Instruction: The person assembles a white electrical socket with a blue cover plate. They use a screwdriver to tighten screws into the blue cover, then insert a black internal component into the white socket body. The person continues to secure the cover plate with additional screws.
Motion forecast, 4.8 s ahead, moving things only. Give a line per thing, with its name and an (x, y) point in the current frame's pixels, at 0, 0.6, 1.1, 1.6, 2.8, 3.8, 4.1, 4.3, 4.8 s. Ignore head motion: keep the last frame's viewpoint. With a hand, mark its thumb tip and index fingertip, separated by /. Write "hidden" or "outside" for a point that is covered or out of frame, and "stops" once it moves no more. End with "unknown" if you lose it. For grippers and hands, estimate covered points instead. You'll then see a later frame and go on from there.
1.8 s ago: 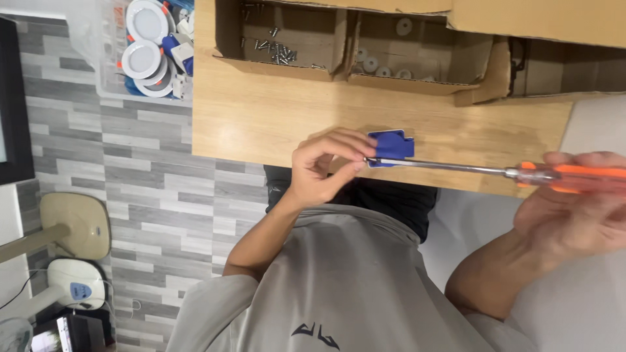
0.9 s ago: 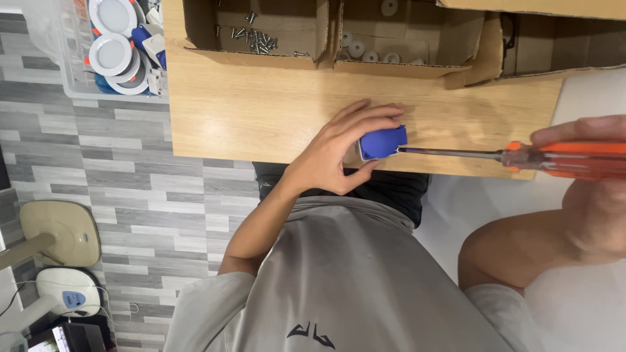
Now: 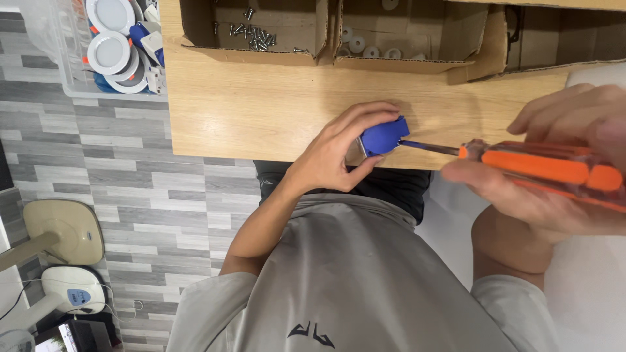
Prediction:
orange-handled screwdriver: (477, 154) (469, 145) (471, 152) (466, 151) (453, 155) (456, 158) (459, 171) (453, 161) (463, 154)
left hand: (381, 153)/(395, 117) (381, 155)/(394, 118) (382, 152)/(401, 122) stops
right hand: (462, 155)/(507, 146) (458, 148)/(501, 140) (509, 169)/(509, 145) (462, 166)/(552, 110) (491, 173)/(459, 181) (489, 168)/(488, 148) (510, 190)/(443, 161) (487, 182)/(481, 165) (488, 207)/(493, 127)

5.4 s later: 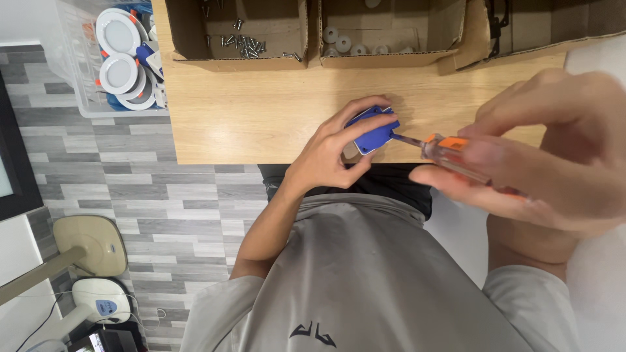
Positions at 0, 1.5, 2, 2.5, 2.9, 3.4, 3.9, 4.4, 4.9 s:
orange-handled screwdriver: (435, 148) (540, 131) (338, 19) (285, 0) (310, 10) (429, 74) (457, 139) (467, 144) (469, 158)
small silver screw: hidden hidden (200, 11) outside (182, 1) (249, 56) (313, 119) (332, 129) (334, 152)
left hand: (369, 148)/(393, 118) (382, 145)/(386, 113) (381, 142)/(388, 111) (378, 141)/(386, 112) (378, 142)/(386, 111) (344, 136)/(337, 96) (322, 126)/(318, 109) (333, 133)/(334, 126) (338, 157)/(335, 152)
right hand: (447, 165)/(467, 175) (544, 167)/(517, 145) (376, 31)/outside (315, 25)/outside (351, 29)/outside (487, 89)/(548, 64) (510, 151)/(549, 138) (521, 155)/(561, 143) (516, 169)/(568, 159)

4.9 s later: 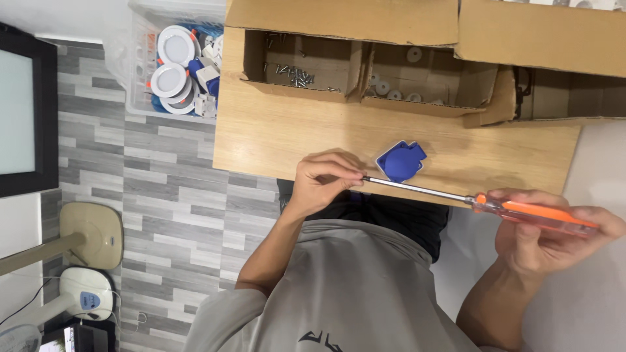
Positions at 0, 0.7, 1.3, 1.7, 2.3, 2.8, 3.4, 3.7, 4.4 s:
orange-handled screwdriver: (483, 203) (568, 262) (538, 211) (493, 184) (461, 162) (464, 166) (456, 168) (452, 169) (457, 166)
white socket with blue cover: (401, 162) (394, 161) (379, 157) (376, 156) (378, 160) stops
small silver screw: (362, 178) (397, 215) (410, 184) (394, 168) (395, 155) (400, 159) stops
left hand: (363, 183)/(361, 178) (399, 185)/(419, 166) (373, 178)/(398, 146) (374, 173)/(385, 140) (389, 181)/(375, 136) stops
right hand: (526, 220)/(574, 217) outside/(624, 250) outside/(618, 191) (561, 207)/(552, 161) (519, 190)/(540, 138) (449, 153)/(565, 111) (465, 194)/(461, 169) (444, 178)/(513, 173) (441, 167)/(521, 161)

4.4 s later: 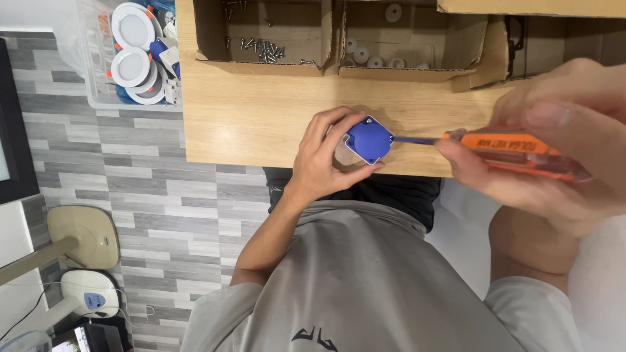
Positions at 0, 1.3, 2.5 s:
orange-handled screwdriver: (454, 143) (446, 151) (438, 147)
right hand: (436, 144)/(529, 132) (505, 173)/(447, 154) (484, 151)/(453, 137)

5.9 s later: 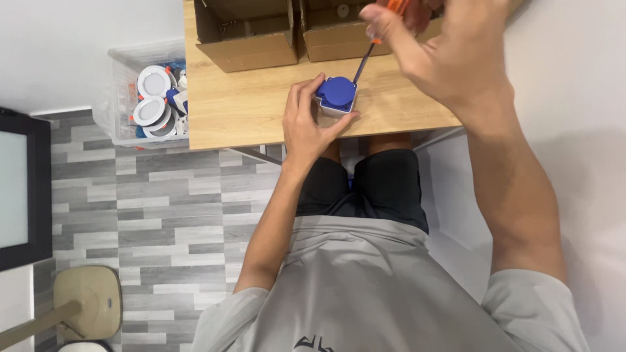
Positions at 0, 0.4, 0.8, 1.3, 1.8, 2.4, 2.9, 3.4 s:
orange-handled screwdriver: (378, 32) outside outside outside outside outside outside outside
left hand: (357, 112)/(322, 76) (364, 115)/(322, 75) (471, 185)/(503, 170) (453, 176)/(505, 121) (476, 136)/(495, 137) outside outside outside
right hand: (366, 2)/(395, 21) outside outside outside outside outside unknown

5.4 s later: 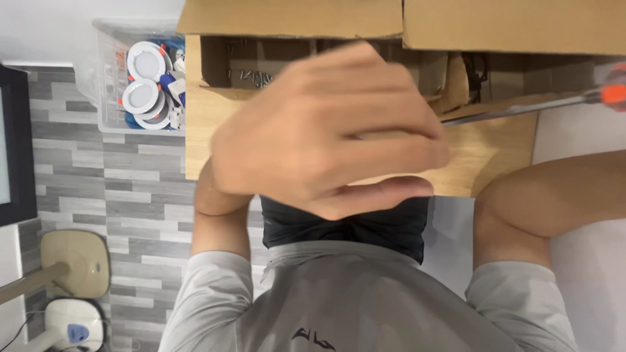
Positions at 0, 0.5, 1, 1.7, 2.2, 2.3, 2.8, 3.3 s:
orange-handled screwdriver: hidden (467, 134) (444, 128) (426, 119) (427, 119) (428, 119) (420, 119) (411, 146)
white socket with blue cover: hidden (354, 159) (375, 155) (369, 154) (370, 150) stops
small silver screw: hidden (396, 156) (395, 146) (393, 138) (392, 130) (391, 128) (392, 129) (384, 142)
left hand: (430, 176)/(431, 155) (342, 170)/(371, 160) (392, 188)/(381, 138) (376, 193)/(393, 148) (377, 188)/(395, 141) (377, 187)/(394, 139) stops

